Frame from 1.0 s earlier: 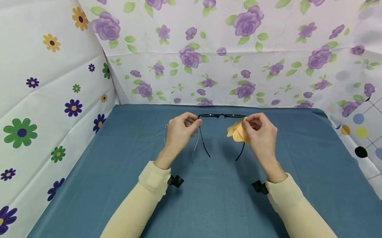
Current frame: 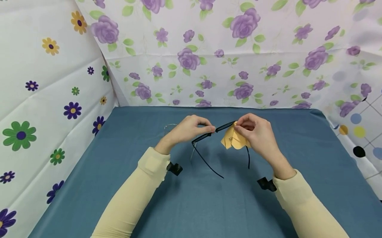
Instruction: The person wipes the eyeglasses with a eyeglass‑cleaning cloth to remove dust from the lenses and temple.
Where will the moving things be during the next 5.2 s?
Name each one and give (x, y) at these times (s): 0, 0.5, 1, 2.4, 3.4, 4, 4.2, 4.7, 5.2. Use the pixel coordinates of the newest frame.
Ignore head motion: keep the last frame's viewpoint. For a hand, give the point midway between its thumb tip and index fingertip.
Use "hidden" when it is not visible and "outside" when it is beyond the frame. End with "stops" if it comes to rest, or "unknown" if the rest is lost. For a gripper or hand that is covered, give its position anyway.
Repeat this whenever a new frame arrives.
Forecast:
black sunglasses: (214, 131) (214, 133) (215, 133) (210, 131) (205, 127) (195, 121) (195, 121) (196, 123) (201, 128)
yellow cleaning cloth: (235, 138) (233, 136) (234, 132) (235, 133) (232, 131) (236, 128) (237, 128) (237, 129) (231, 129)
left hand: (212, 130) (212, 135) (213, 134) (208, 133) (204, 129) (194, 122) (194, 122) (195, 123) (200, 129)
right hand: (232, 127) (232, 126) (231, 123) (231, 125) (229, 124) (235, 121) (237, 121) (235, 121) (227, 120)

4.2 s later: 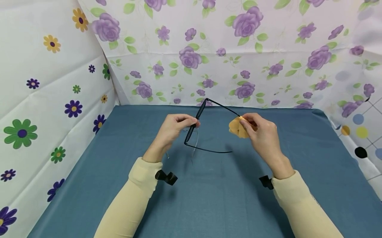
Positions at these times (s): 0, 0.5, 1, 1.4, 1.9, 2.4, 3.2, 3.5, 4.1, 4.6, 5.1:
black sunglasses: (196, 120) (197, 122) (203, 127) (198, 127) (202, 131) (206, 133) (199, 127) (201, 130) (205, 135) (199, 128) (197, 127)
yellow cleaning cloth: (238, 128) (239, 128) (232, 128) (231, 129) (231, 129) (227, 127) (238, 128) (233, 126) (224, 127) (235, 127) (241, 125)
left hand: (195, 121) (196, 122) (201, 129) (197, 128) (201, 132) (205, 134) (198, 128) (200, 131) (204, 136) (198, 128) (196, 127)
right hand: (238, 121) (237, 121) (228, 120) (228, 121) (227, 122) (222, 120) (234, 120) (228, 120) (218, 121) (231, 119) (238, 117)

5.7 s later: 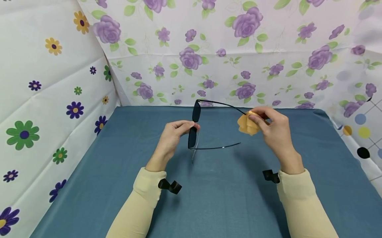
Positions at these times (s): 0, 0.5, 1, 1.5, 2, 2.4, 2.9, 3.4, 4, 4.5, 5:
black sunglasses: (195, 124) (191, 122) (196, 125) (195, 124) (193, 124) (190, 122) (190, 121) (189, 120) (196, 124) (201, 127) (205, 131)
yellow cleaning cloth: (248, 124) (235, 130) (219, 133) (201, 149) (210, 149) (223, 143) (233, 140) (239, 138) (245, 130) (234, 134) (231, 130)
left hand: (194, 124) (191, 122) (195, 125) (196, 125) (193, 125) (190, 123) (189, 121) (187, 120) (193, 125) (199, 128) (204, 131)
right hand: (246, 115) (229, 125) (213, 130) (197, 149) (205, 147) (217, 140) (227, 134) (233, 131) (241, 119) (230, 122) (229, 123)

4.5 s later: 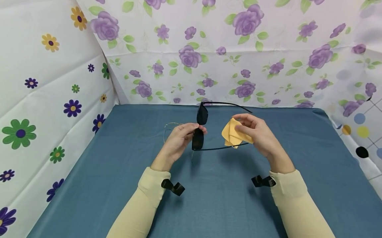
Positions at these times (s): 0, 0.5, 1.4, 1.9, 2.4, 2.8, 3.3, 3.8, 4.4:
black sunglasses: (201, 126) (205, 130) (208, 135) (210, 138) (208, 135) (206, 133) (207, 134) (209, 138) (207, 135)
yellow cleaning cloth: (234, 133) (231, 129) (220, 121) (218, 122) (215, 125) (216, 127) (221, 123) (219, 122) (213, 129)
left hand: (199, 127) (203, 130) (206, 136) stops
right hand: (230, 121) (228, 122) (216, 125) (215, 126) (210, 132) (213, 132) (218, 127) (216, 126) (210, 134)

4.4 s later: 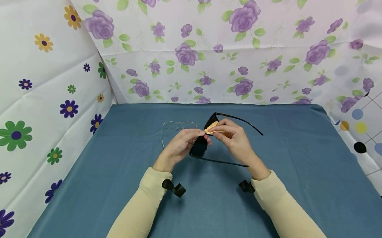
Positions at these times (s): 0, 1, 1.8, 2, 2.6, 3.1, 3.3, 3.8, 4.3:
black sunglasses: (205, 134) (205, 135) (204, 135) (203, 133) (196, 121) (199, 123) stops
yellow cleaning cloth: (211, 127) (217, 123) (212, 129) (215, 130) (207, 131) (203, 133) (202, 133) (197, 140) (196, 144)
left hand: (204, 135) (203, 135) (202, 134) (201, 133) (194, 122) (197, 124) stops
right hand: (208, 132) (213, 127) (209, 134) (213, 132) (206, 132) (201, 134) (201, 134) (195, 143) (194, 149)

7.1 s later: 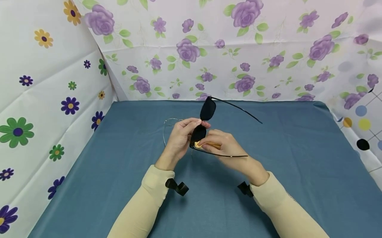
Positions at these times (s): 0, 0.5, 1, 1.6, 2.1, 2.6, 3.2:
black sunglasses: (202, 122) (202, 121) (202, 125) (207, 134) (208, 139) (208, 139) (223, 117)
yellow cleaning cloth: (199, 144) (199, 144) (239, 121) (235, 120) (232, 133) (230, 135) (243, 121)
left hand: (200, 122) (200, 122) (200, 125) (205, 135) (206, 139) (207, 138) (199, 122)
right hand: (198, 146) (198, 146) (230, 115) (234, 114) (228, 125) (226, 127) (241, 113)

